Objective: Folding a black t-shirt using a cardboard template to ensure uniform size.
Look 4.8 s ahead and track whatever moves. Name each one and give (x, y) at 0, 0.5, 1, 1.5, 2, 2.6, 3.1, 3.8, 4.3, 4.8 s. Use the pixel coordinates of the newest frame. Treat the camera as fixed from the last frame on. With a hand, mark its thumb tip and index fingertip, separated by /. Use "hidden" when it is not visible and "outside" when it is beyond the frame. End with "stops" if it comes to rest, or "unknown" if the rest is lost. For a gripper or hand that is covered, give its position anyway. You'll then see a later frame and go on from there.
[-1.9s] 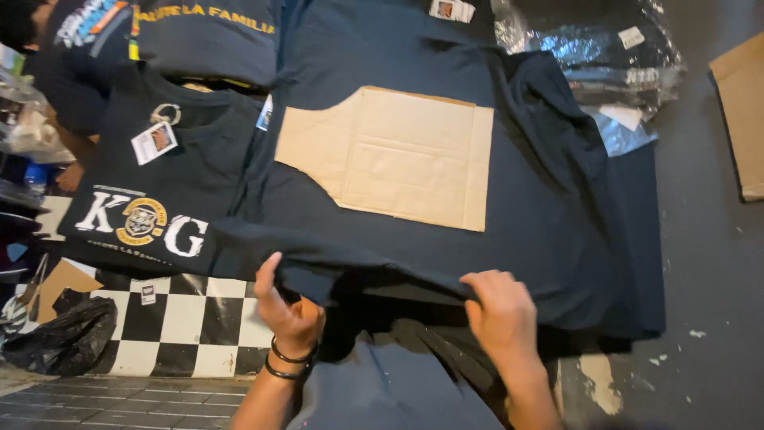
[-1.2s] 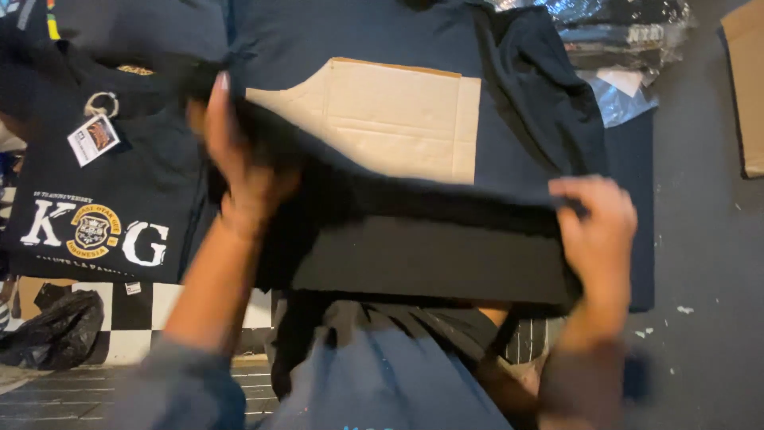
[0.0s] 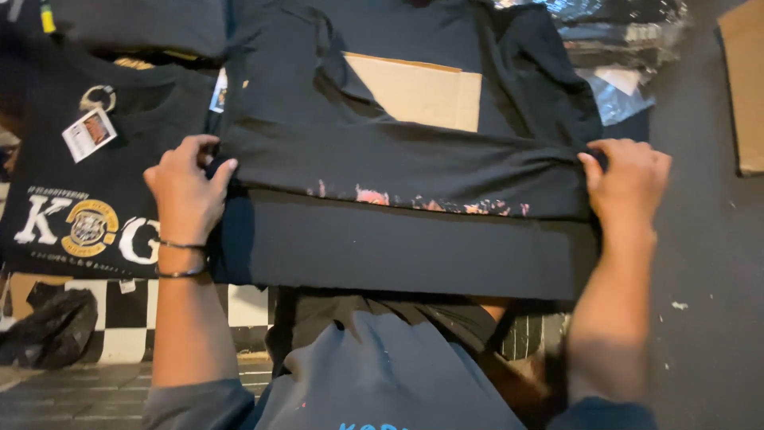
black t-shirt with pink print: (408, 134) (411, 113) (409, 135) (413, 130) (413, 131) (398, 135) (394, 137) (397, 131) (394, 135) (398, 129)
left hand: (231, 164)/(216, 143) (433, 164)/(441, 130) (527, 109)/(528, 98) (598, 38)/(610, 31) (576, 130)/(594, 101) (536, 178)/(550, 143) (532, 178)/(546, 146) (531, 179)/(546, 150) (532, 180)/(547, 149) (593, 144)/(614, 130)
right hand: (585, 156)/(593, 147) (601, 181)/(634, 166) (640, 166)/(642, 173) (616, 164)/(623, 167) (622, 175)/(642, 176) (580, 136)/(598, 136) (641, 146)/(665, 141) (637, 232)/(640, 227) (611, 171)/(629, 174) (640, 175)/(652, 182)

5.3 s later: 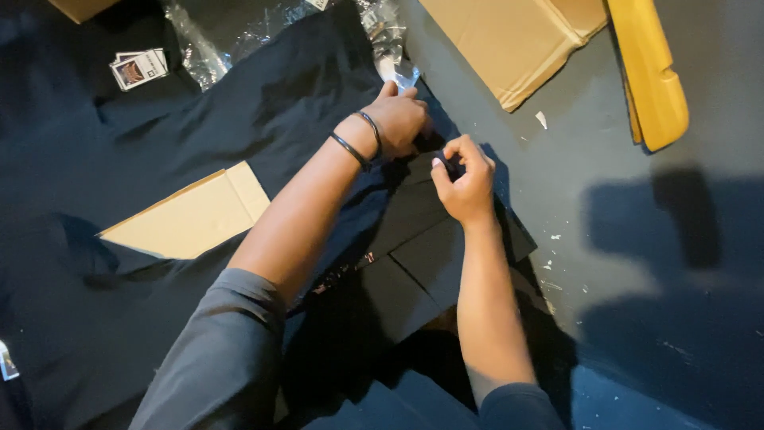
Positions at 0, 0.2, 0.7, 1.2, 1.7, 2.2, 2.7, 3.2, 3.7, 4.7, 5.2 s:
black t-shirt with pink print: (209, 257) (213, 257) (212, 262) (235, 250) (221, 269) (224, 258) (228, 256) (206, 274) (218, 263) (231, 250) (166, 295)
left hand: (414, 147)/(419, 136) (426, 125)/(425, 117) (351, 226)/(348, 192) (172, 339)/(137, 320) (151, 389)/(103, 368) (150, 325)/(111, 292) (90, 340)/(57, 317) outside (64, 287)/(44, 268) (21, 231)/(19, 229) outside
right hand: (438, 160)/(448, 161) (441, 156)/(449, 158) (432, 152)/(443, 147) (434, 147)/(444, 137) (417, 232)/(422, 193) (351, 224)/(356, 179) (385, 203)/(397, 159) (367, 208)/(374, 161) (129, 311)/(100, 286) (132, 212)/(121, 205) (144, 344)/(128, 361)

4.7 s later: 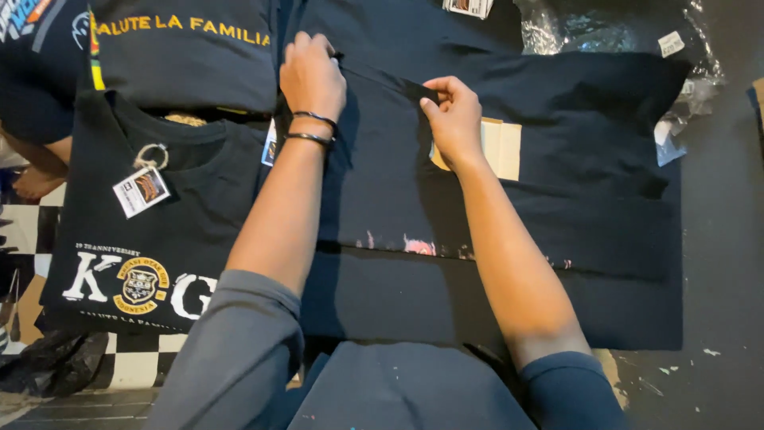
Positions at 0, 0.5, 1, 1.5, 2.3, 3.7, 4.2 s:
black t-shirt with pink print: (460, 179) (474, 184) (473, 191) (472, 187) (472, 186) (467, 178) (471, 179)
left hand: (330, 58)/(330, 55) (288, 185)/(288, 188) (303, 149)/(289, 145) (303, 137)/(291, 127) (396, 210)/(390, 165) (430, 163)/(427, 160) (428, 163)/(425, 159)
right hand: (424, 101)/(425, 90) (405, 206)/(396, 210) (426, 181)/(423, 171) (426, 175)/(429, 165) (456, 236)/(474, 191) (456, 224)/(471, 183) (457, 224)/(470, 183)

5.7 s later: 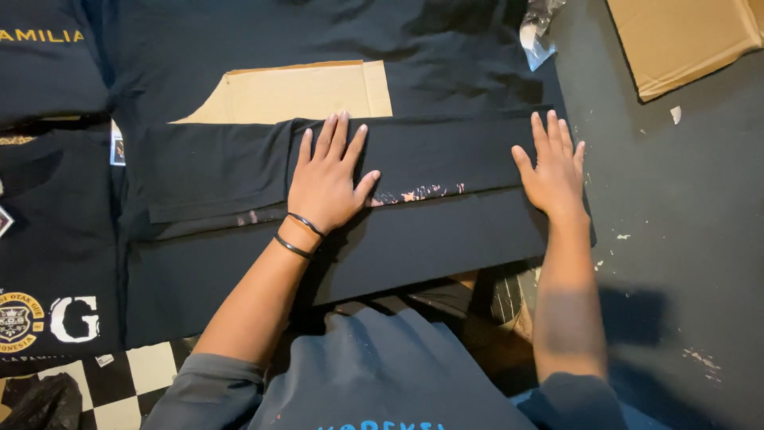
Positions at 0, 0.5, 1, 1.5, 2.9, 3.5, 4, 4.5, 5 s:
left hand: (378, 174)/(364, 128) (289, 173)/(266, 128) (264, 179)/(232, 136) (225, 175)/(179, 130) (249, 135)/(222, 117) (261, 129)/(230, 94) (295, 145)/(273, 105) (304, 155)/(288, 109) (333, 175)/(317, 128)
right hand: (515, 148)/(534, 115) (478, 165)/(495, 125) (460, 164)/(482, 125) (279, 219)/(260, 170) (340, 149)/(343, 105) (346, 147)/(349, 108) (348, 141)/(352, 104) (423, 118)/(440, 75) (472, 167)/(482, 129)

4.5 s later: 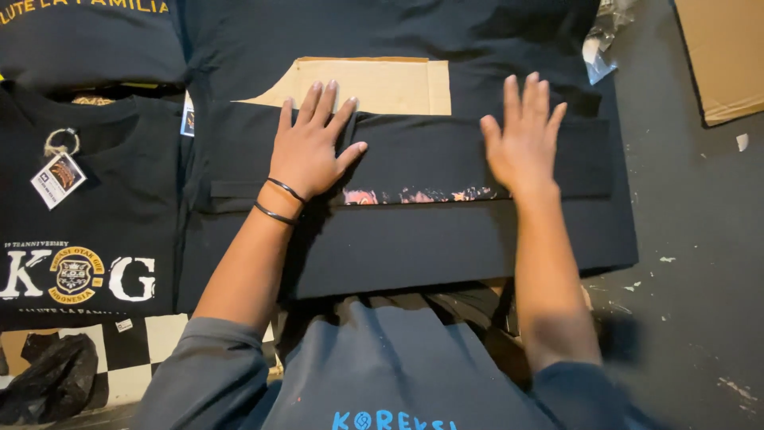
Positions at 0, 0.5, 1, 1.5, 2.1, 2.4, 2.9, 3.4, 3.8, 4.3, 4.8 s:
left hand: (364, 144)/(354, 98) (390, 167)/(379, 119) (392, 170)/(380, 122) (404, 187)/(395, 139) (402, 185)/(394, 142) (415, 183)/(414, 134) (438, 164)/(433, 121) (423, 165)/(422, 118) (366, 161)/(349, 115) stops
right hand: (483, 121)/(506, 80) (521, 175)/(536, 138) (542, 158)/(560, 131) (431, 187)/(443, 141) (564, 170)/(583, 138) (492, 159)/(511, 122) (554, 153)/(577, 122) (473, 151)/(487, 112) (390, 173)/(394, 129) (484, 158)/(493, 120) (414, 159)/(424, 116)

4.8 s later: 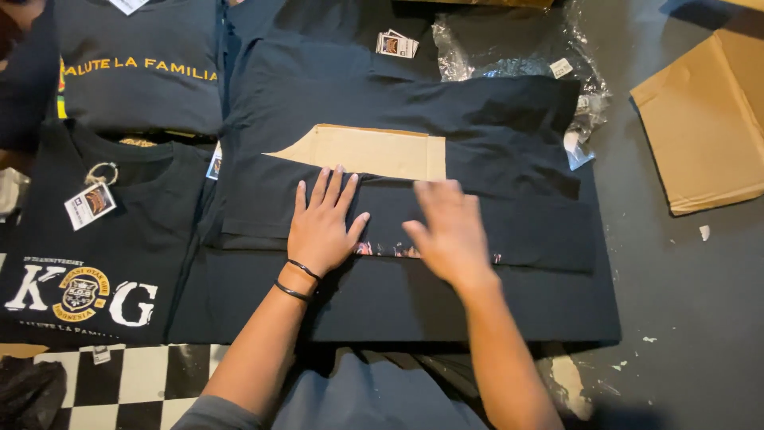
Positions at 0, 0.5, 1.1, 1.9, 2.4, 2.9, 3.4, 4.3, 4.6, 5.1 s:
left hand: (366, 216)/(354, 177) (365, 215)/(354, 177) (342, 207)/(351, 180) (319, 213)/(317, 177) (309, 219)/(297, 184) (267, 212)/(251, 177) (278, 208)/(263, 172) (322, 202)/(312, 167) (281, 188)/(257, 154) (320, 208)/(311, 171)
right hand: (410, 219)/(421, 182) (521, 218)/(538, 191) (362, 229)/(367, 187) (404, 230)/(416, 185) (478, 225)/(495, 194) (422, 222)/(438, 184) (314, 251)/(313, 206) (332, 223)/(334, 184) stops

